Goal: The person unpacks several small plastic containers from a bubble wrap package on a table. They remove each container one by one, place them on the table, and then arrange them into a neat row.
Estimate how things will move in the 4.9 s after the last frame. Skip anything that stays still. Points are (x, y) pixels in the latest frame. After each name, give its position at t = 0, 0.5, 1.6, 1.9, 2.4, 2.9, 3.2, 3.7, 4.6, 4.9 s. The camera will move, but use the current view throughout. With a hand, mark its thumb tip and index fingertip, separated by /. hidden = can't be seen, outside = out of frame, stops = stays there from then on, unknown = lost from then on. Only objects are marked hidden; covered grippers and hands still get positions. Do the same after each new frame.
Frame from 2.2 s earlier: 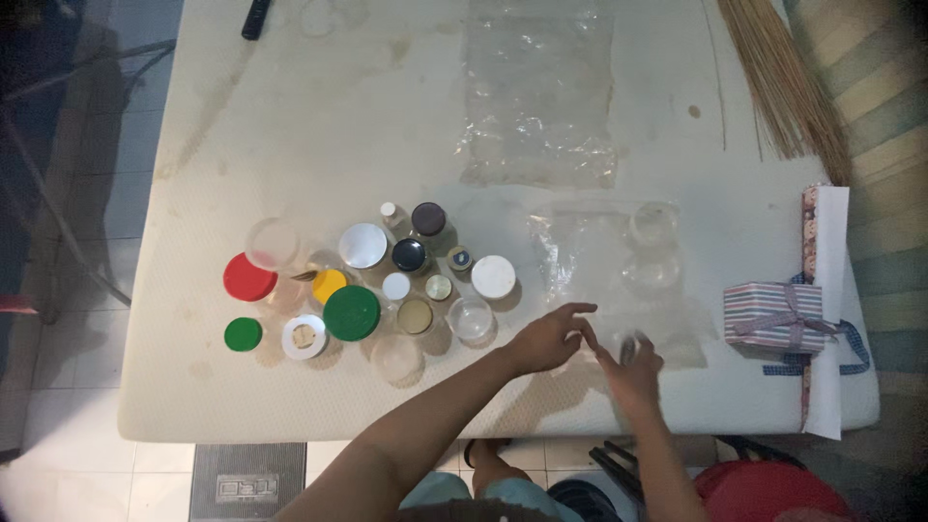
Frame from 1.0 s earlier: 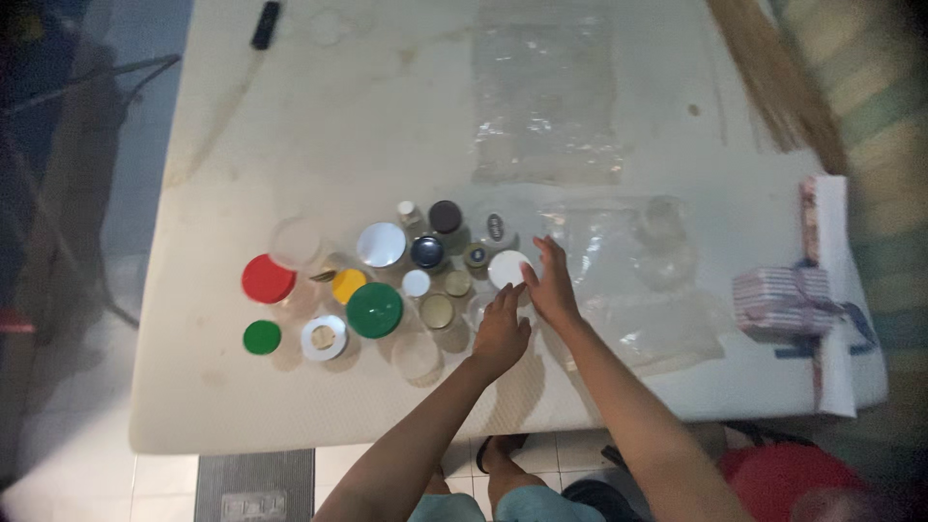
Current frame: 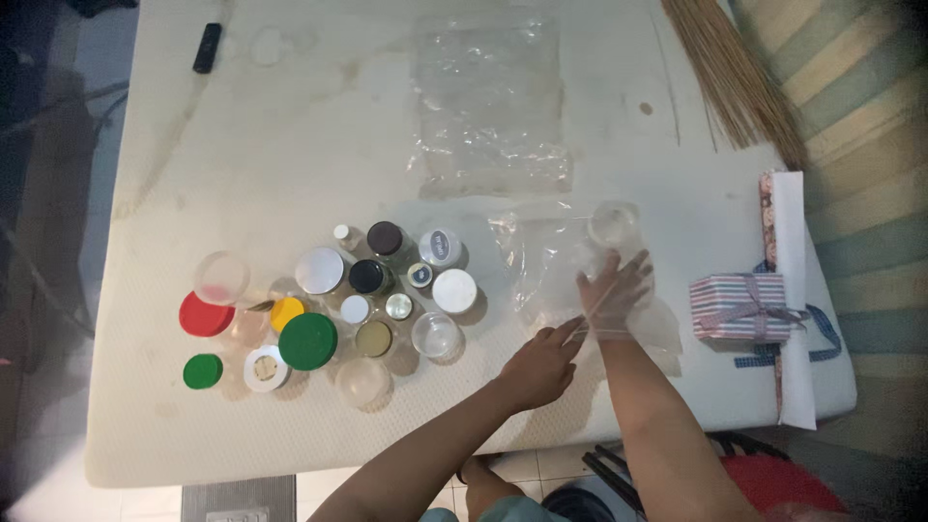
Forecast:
clear plastic bag: (583, 287) (555, 322) (538, 360) (547, 367) (555, 347) (572, 356) (573, 348) (574, 344) (549, 446) (591, 424)
clear round plastic container: (616, 271) (571, 333) (486, 242) (486, 238) (484, 246) stops
clear round plastic container: (613, 226) (613, 226) (613, 226) (613, 226) (613, 226) (594, 294) (586, 317) (563, 416) (508, 305) (507, 303)
left hand: (567, 372)/(581, 334) (539, 355)/(548, 310) (516, 448)/(529, 430) (524, 461)/(538, 442) (517, 402)/(524, 391) (543, 415)/(549, 396) (531, 403)/(530, 385) (517, 386)/(512, 370) (520, 503)/(531, 491) (531, 355)/(533, 348)
right hand: (579, 273)/(618, 251) (546, 364)/(569, 326) (466, 250)/(496, 222) (469, 244)/(491, 222) (571, 414)/(568, 424) (572, 310)/(609, 289) (553, 313)/(607, 298) (552, 442)/(575, 382) (496, 308)/(525, 272) (575, 286)/(585, 264)

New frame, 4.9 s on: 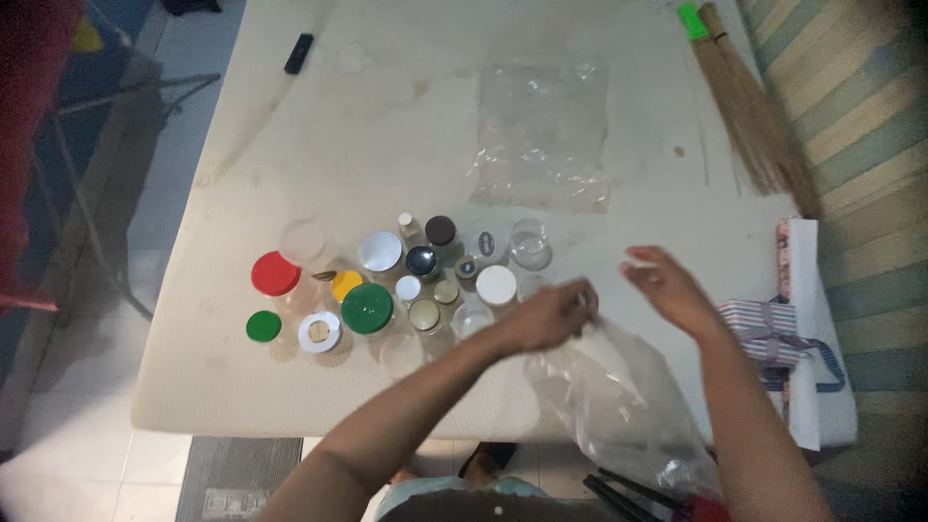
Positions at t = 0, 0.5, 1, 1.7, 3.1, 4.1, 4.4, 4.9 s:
clear plastic bag: (621, 399) (655, 65) (565, 126) stops
large green lid: (367, 307) (367, 307) (367, 307) (367, 307) (365, 293) (207, 324) (183, 293) (259, 325)
large clear plastic jar: (373, 326) (373, 326) (373, 326) (373, 326) (362, 320) (188, 350) (160, 332) (161, 287)
left hand: (589, 313)/(589, 310) outside (551, 152)/(562, 100) (445, 336)/(453, 298) (320, 379)/(324, 351) (237, 371)/(225, 307) (190, 360)/(170, 298) (199, 316)/(156, 276)
right hand: (624, 271)/(632, 256) (730, 240)/(768, 215) (602, 262)/(606, 250) (492, 334)/(504, 308) (367, 320)/(361, 268) (212, 361)/(191, 301) (178, 330)/(183, 263) (267, 309)/(266, 313)

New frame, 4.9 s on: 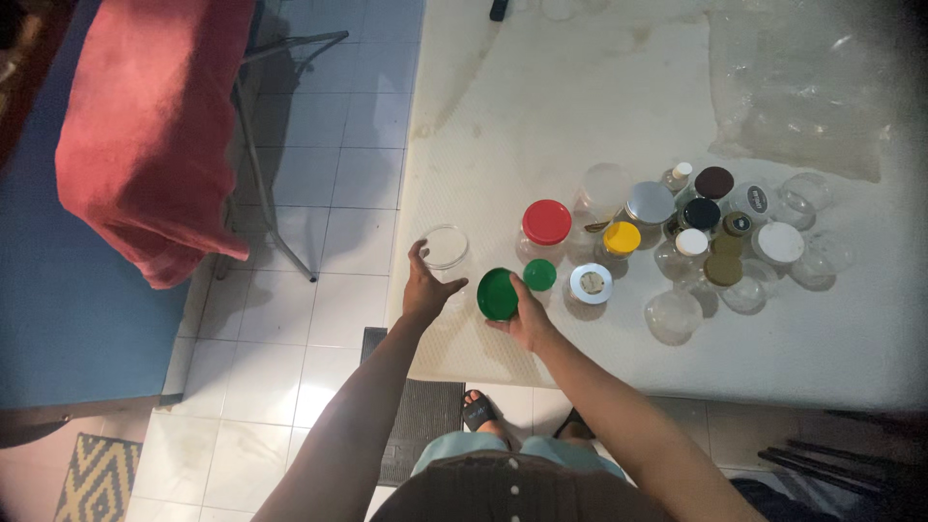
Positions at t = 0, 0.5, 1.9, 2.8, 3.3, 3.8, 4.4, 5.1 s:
large green lid: (497, 294) (473, 318) (481, 308) (481, 308) (481, 308) (481, 308) (481, 308) (467, 279)
large clear plastic jar: (444, 252) (453, 235) (463, 214) stops
red lid: (547, 220) (547, 220) (551, 225) (547, 209) (560, 230) (530, 241) (532, 269) (535, 259)
large clear plastic jar: (541, 244) (541, 244) (524, 237) (524, 227) (504, 190) (510, 194) (511, 215) (515, 214)
small jar with green lid: (539, 276) (539, 276) (539, 276) (539, 276) (539, 276) (539, 276) (539, 276) (542, 318)
left hand: (465, 283)/(421, 241) (455, 265)/(443, 256) (502, 226)/(500, 220) (548, 264)/(519, 196) (522, 215)/(488, 180) (515, 214)/(492, 198) (519, 230)/(516, 203) (477, 304)/(484, 267)
right hand: (515, 277)/(500, 282) (487, 310)/(485, 313) (527, 238)/(559, 199) (526, 239)/(553, 180) (554, 225)/(569, 206) (541, 233)/(543, 239) (538, 262)/(549, 254) (532, 334)/(538, 294)

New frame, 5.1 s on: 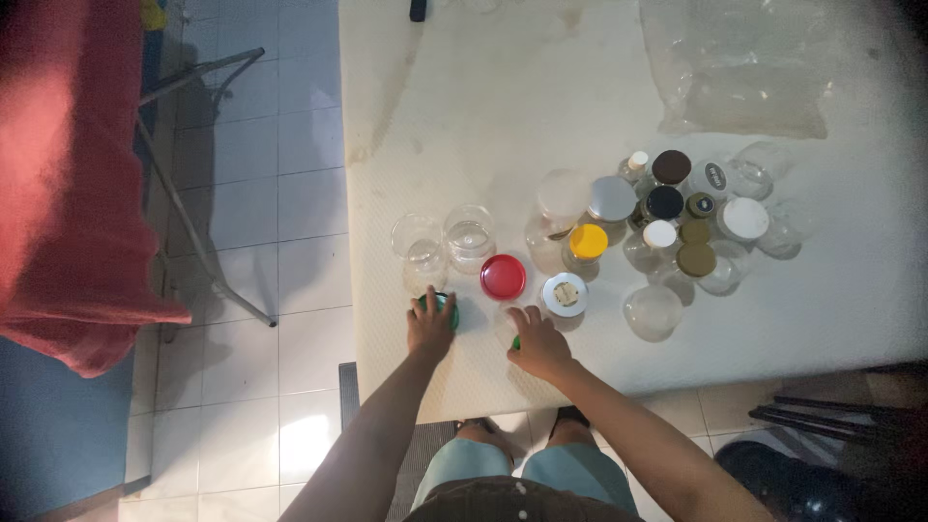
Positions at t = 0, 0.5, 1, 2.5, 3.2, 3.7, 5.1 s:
red lid: (503, 277) (497, 281) (477, 292) (485, 293) stops
small jar with green lid: (519, 341) (574, 328) (632, 315) stops
tall clear plastic jar: (557, 218) (557, 218) (557, 218) (389, 239) (361, 248) (370, 251) (359, 254)
translucent plastic lid: (564, 196) (564, 196) (564, 196) (513, 250) (490, 344) (456, 340) (387, 313)
left hand: (452, 329)/(453, 290) (495, 324)/(502, 297) (487, 325)/(483, 301) (434, 253)/(337, 231) (393, 265)/(329, 243) (395, 278)/(338, 259) (443, 308)/(441, 296)
right hand: (512, 355)/(512, 312) (581, 352)/(582, 324) (569, 241)/(592, 186) (520, 223)/(504, 225) (495, 324)/(498, 332) (465, 328)/(469, 334) (581, 226)/(617, 193)

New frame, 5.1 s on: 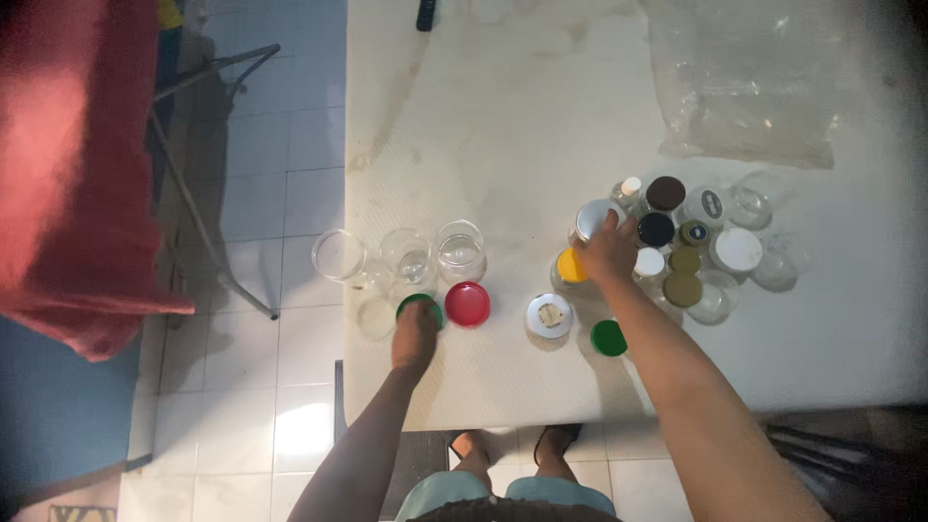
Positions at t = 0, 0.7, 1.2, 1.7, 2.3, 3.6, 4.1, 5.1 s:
silver metal lid: (599, 219) (565, 209) (513, 277) (495, 290) (499, 279) (525, 257) (538, 242) (501, 345)
clear jar with side label: (593, 239) (540, 214) (491, 284) (476, 305) (482, 303) (519, 292) (534, 270) (528, 251)
left hand: (432, 316)/(431, 304) (531, 275)/(504, 250) (472, 273)/(483, 270) (452, 290)/(471, 291) (463, 291)/(466, 293) (522, 285)/(508, 253) (557, 298)/(526, 215) (520, 273)/(507, 259)
right hand: (575, 241)/(613, 210) (543, 237)/(573, 181) (524, 276)/(528, 255) (546, 323)/(522, 296) (519, 285)/(520, 263) (534, 269)/(517, 244) (528, 260)/(543, 230) (524, 331)/(510, 341)

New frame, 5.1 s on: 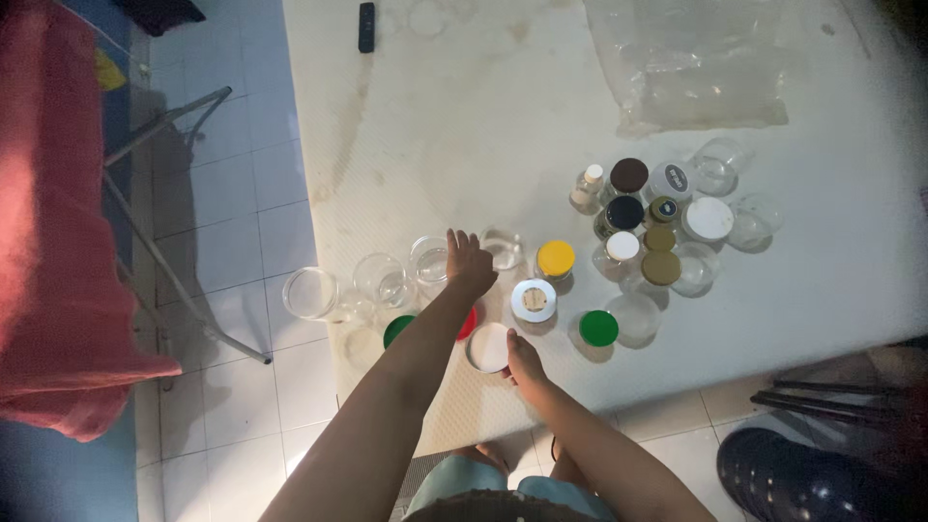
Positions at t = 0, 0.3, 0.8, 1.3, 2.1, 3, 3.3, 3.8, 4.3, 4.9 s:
clear round plastic container: (754, 220) (754, 220) (754, 220) (754, 220) (754, 220) (739, 218) (736, 215) (756, 186) (639, 237) (498, 378)
silver metal lid: (490, 347) (501, 327) (493, 321) (487, 312) stops
jar with yellow lid: (555, 258) (555, 258) (555, 258) (570, 258) (779, 247) (795, 255) stops
jar with stickered silver lid: (534, 300) (534, 300) (534, 300) (534, 300) (548, 263) (740, 295) (752, 291) (743, 291) stops
left hand: (495, 274)/(480, 262) (493, 283)/(489, 259) (503, 358)/(495, 346) (527, 339)/(512, 314) (568, 284)/(545, 234) (739, 318)/(760, 274) (754, 319)/(767, 269) (756, 282)/(754, 244) (655, 271)/(606, 220) (486, 388)/(497, 370)
right hand: (510, 330)/(498, 342) (522, 316)/(510, 322) (542, 286)/(553, 265) (558, 278)/(559, 239) (740, 263)/(780, 227) (742, 224)/(762, 198) (726, 239)/(717, 184) (743, 209)/(747, 155) (633, 253)/(620, 200) (519, 380)/(460, 346)

